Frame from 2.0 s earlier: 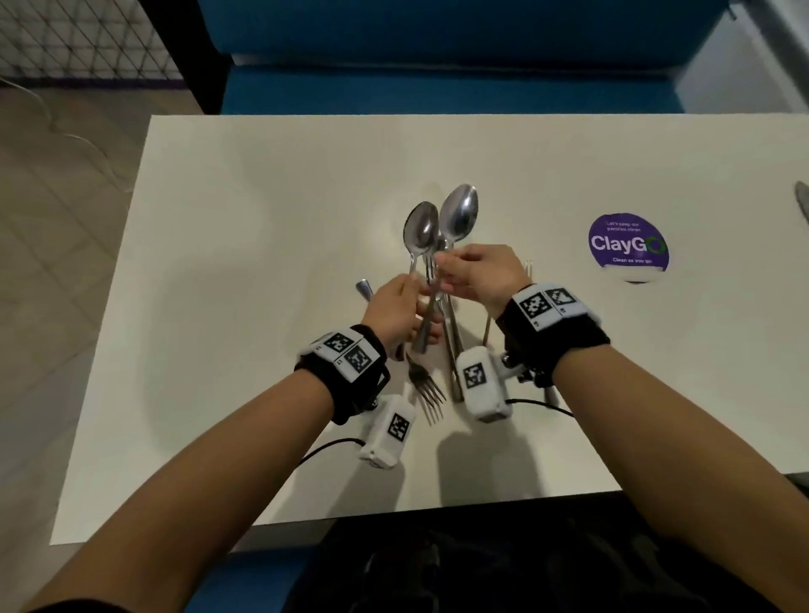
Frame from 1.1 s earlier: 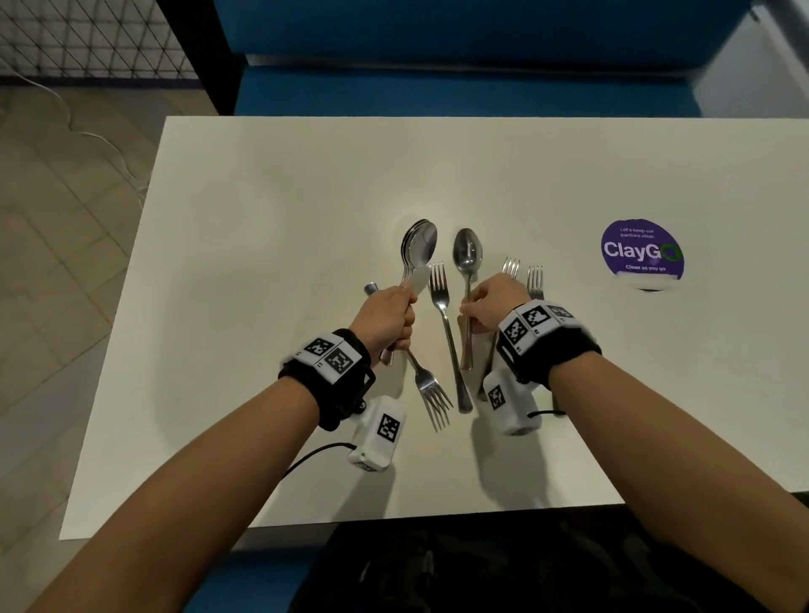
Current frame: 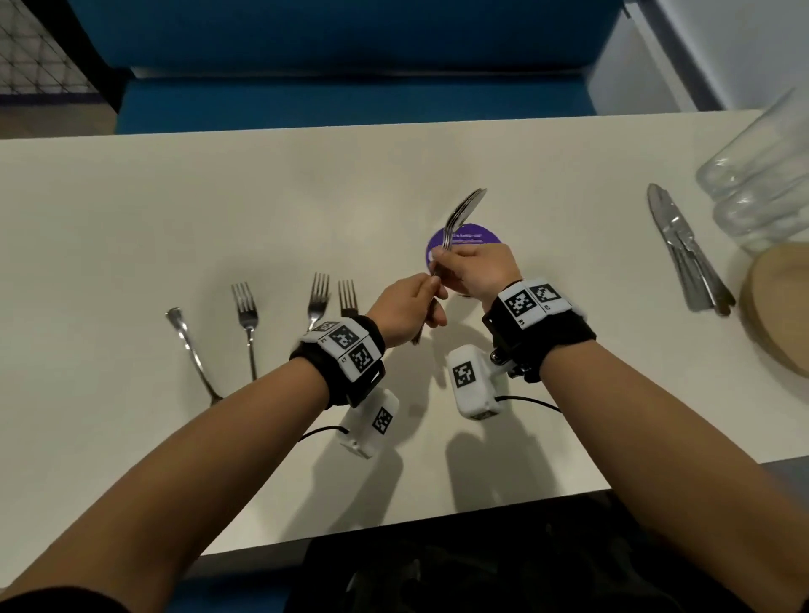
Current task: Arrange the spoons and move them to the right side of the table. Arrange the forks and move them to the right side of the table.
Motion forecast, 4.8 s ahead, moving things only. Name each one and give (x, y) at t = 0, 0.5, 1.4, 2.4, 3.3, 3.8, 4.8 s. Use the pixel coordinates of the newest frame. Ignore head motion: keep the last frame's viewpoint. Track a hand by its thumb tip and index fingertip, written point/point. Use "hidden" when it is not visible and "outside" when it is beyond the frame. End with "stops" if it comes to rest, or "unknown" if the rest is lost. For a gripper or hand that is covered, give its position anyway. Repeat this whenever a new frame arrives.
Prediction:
bunch of metal spoons: (444, 253) (605, 268) (653, 242) (650, 235) stops
bunch of metal forks: (315, 316) (315, 316) (315, 316) (315, 316) (288, 319) (231, 302) (153, 315)
left hand: (433, 273)/(444, 295) (592, 268)/(584, 275) (649, 248)/(656, 246) (425, 271)/(420, 258) (281, 309)/(295, 326) (214, 292)/(248, 294) (148, 309)/(176, 328)
right hand: (431, 253)/(430, 265) (599, 269)/(599, 271) (660, 250)/(651, 255) (465, 274)/(460, 269) (331, 309)/(333, 311) (228, 298)/(245, 306) (159, 330)/(156, 330)

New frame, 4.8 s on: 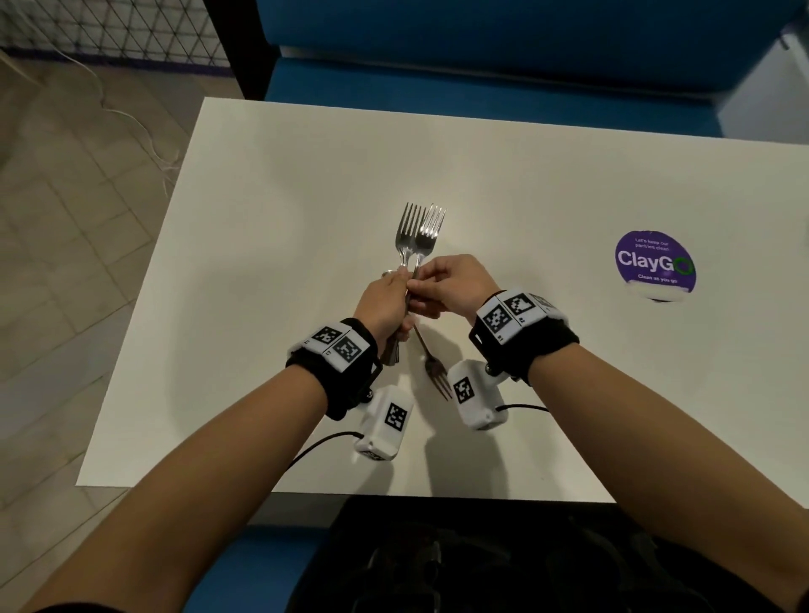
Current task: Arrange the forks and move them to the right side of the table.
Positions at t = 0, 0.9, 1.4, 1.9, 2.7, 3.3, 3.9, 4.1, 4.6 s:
bunch of metal forks: (404, 272) (388, 271) (406, 261) (406, 257) (438, 253) (642, 252) outside outside outside
left hand: (400, 266)/(422, 287) (394, 271)/(401, 287) (410, 262)/(423, 282) (403, 249)/(420, 266) (436, 254)/(457, 266) (638, 259)/(643, 277) (808, 282)/outside outside outside
right hand: (410, 286)/(416, 286) (432, 290)/(417, 289) (421, 253)/(424, 269) (407, 259)/(414, 257) (441, 229)/(432, 240) (636, 245)/(634, 252) outside outside outside/(804, 284)

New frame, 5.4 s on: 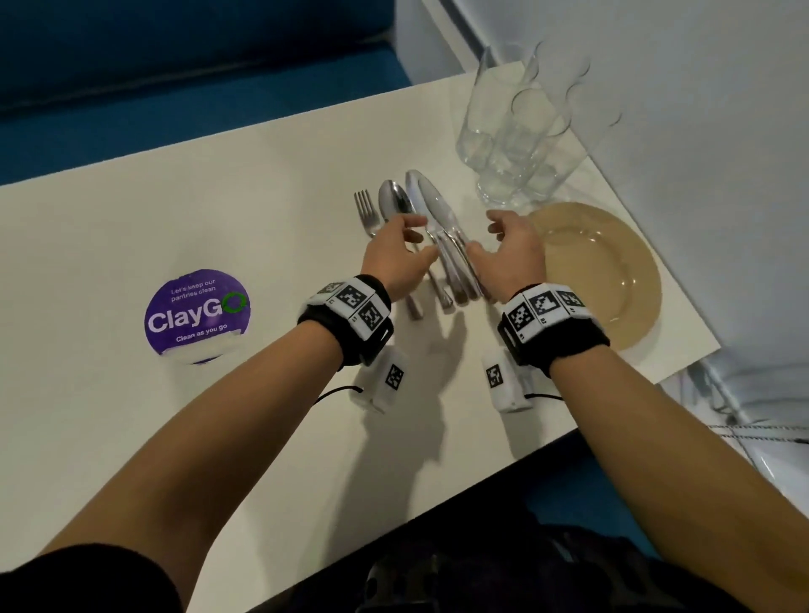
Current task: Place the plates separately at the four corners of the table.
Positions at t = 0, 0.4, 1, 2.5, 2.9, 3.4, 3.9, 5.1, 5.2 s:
tan plate: (592, 272) (557, 279) (478, 267) (62, 357) outside outside (148, 207) (150, 201) (150, 201)
left hand: (437, 242)/(425, 218) (521, 250)/(502, 231) (397, 255)/(414, 267) outside outside outside outside outside outside
right hand: (471, 240)/(488, 214) (618, 280)/(666, 273) (547, 274)/(580, 263) (42, 356)/(83, 334) outside outside (180, 227)/(198, 238) outside outside

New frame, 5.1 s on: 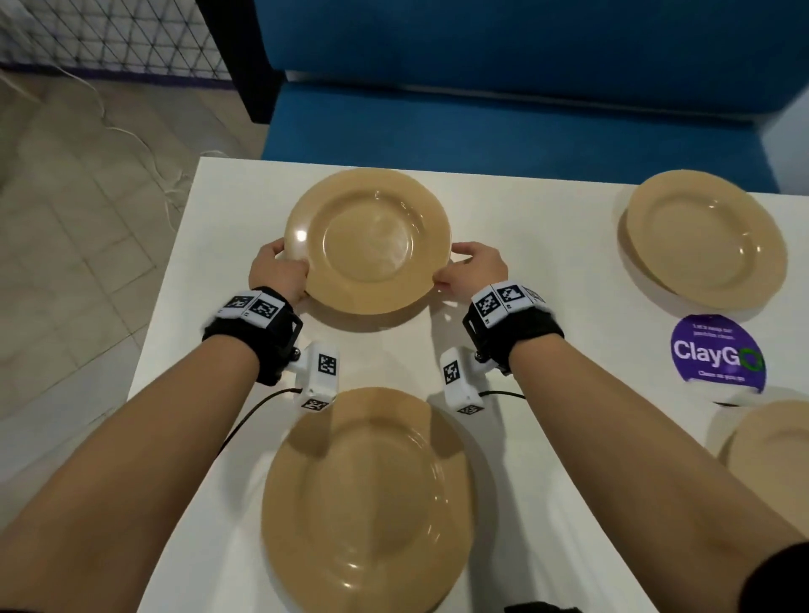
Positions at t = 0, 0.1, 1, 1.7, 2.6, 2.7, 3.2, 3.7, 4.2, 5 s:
tan plate: (368, 503) (368, 503) (368, 503) (368, 503) (344, 494) (336, 493) (329, 481) (334, 476) (339, 476) (274, 463)
tan plate: (368, 240) (368, 241) (347, 237) (342, 227) stops
left hand: (305, 262)/(288, 239) (305, 265)/(281, 235) (268, 253)/(260, 227) (261, 268)/(238, 244) (246, 470)/(257, 434) (238, 469)/(248, 433) (226, 462)/(239, 429) (228, 465)/(243, 432) (256, 445)/(256, 423) (667, 399)/(646, 355)
right hand: (435, 275)/(448, 246) (433, 270)/(454, 240) (417, 265)/(428, 228) (417, 286)/(438, 267) (414, 476)/(413, 430) (407, 477)/(406, 430) (398, 476)/(396, 432) (400, 480)/(398, 432) (409, 479)/(396, 435) (703, 402)/(712, 368)

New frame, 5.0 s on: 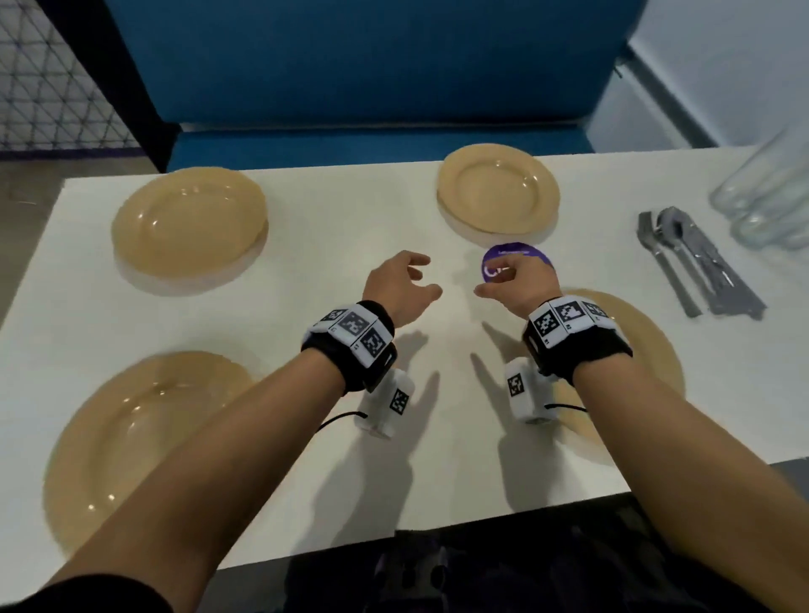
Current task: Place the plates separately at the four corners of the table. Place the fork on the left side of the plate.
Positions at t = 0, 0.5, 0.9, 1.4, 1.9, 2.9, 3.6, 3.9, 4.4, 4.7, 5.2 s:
bunch of metal forks: (665, 263) (665, 263) (665, 263) (665, 263) (665, 263) (665, 263) (665, 263) (665, 263) (631, 266) (621, 255) (527, 257)
tan plate: (498, 188) (498, 188) (498, 188) (498, 188) (498, 188) (517, 189) stops
tan plate: (613, 360) (568, 369) (576, 381) (581, 388) (593, 399) stops
left hand: (439, 284)/(427, 259) (528, 324)/(513, 303) (525, 355)/(529, 332) (519, 360)/(523, 337) (499, 265)/(476, 254) (482, 217)/(450, 190) (490, 195)/(459, 170) (594, 199)/(572, 170) (655, 264)/(646, 273) (640, 247)/(642, 257) (527, 249)/(533, 256)
right hand: (475, 287)/(486, 265) (628, 308)/(617, 284) (649, 331)/(622, 311) (646, 346)/(622, 321) (611, 274)/(607, 265) (568, 216)/(578, 196) (583, 208)/(592, 194) (648, 228)/(649, 218) (668, 270)/(664, 273) (655, 257)/(651, 259) (532, 264)/(539, 266)

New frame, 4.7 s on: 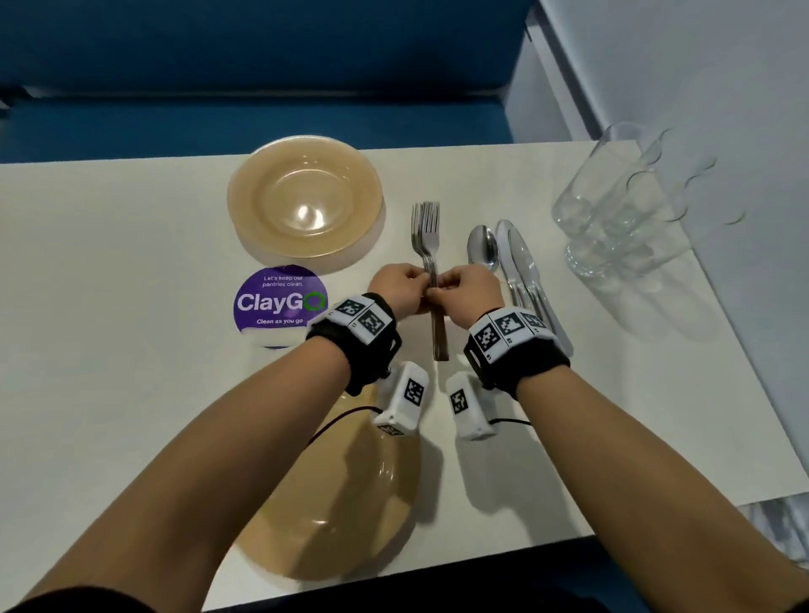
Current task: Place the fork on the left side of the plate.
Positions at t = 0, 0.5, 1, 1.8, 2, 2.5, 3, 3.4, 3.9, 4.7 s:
bunch of metal forks: (432, 278) (329, 273) (335, 305) (341, 316) (342, 317) (342, 319) (343, 320) (342, 321) (327, 316) (110, 310)
metal fork: hidden (221, 304) (175, 478) (200, 481) (203, 481) (207, 486) (211, 483) (212, 484) (210, 463) (210, 463)
left hand: (423, 278)/(432, 287) (216, 294)/(225, 303) (183, 464)/(170, 478) (209, 480)/(199, 464) (210, 476)/(199, 457) (212, 483)/(204, 464) (215, 479)/(206, 453) (216, 487)/(208, 456) (167, 422)/(163, 404) outside
right hand: (430, 293)/(427, 295) (224, 314)/(226, 318) (214, 366)/(227, 361) (222, 388)/(235, 378) (225, 387)/(238, 377) (227, 391)/(241, 382) (230, 393)/(245, 383) (228, 397)/(243, 384) (204, 391)/(215, 384) outside

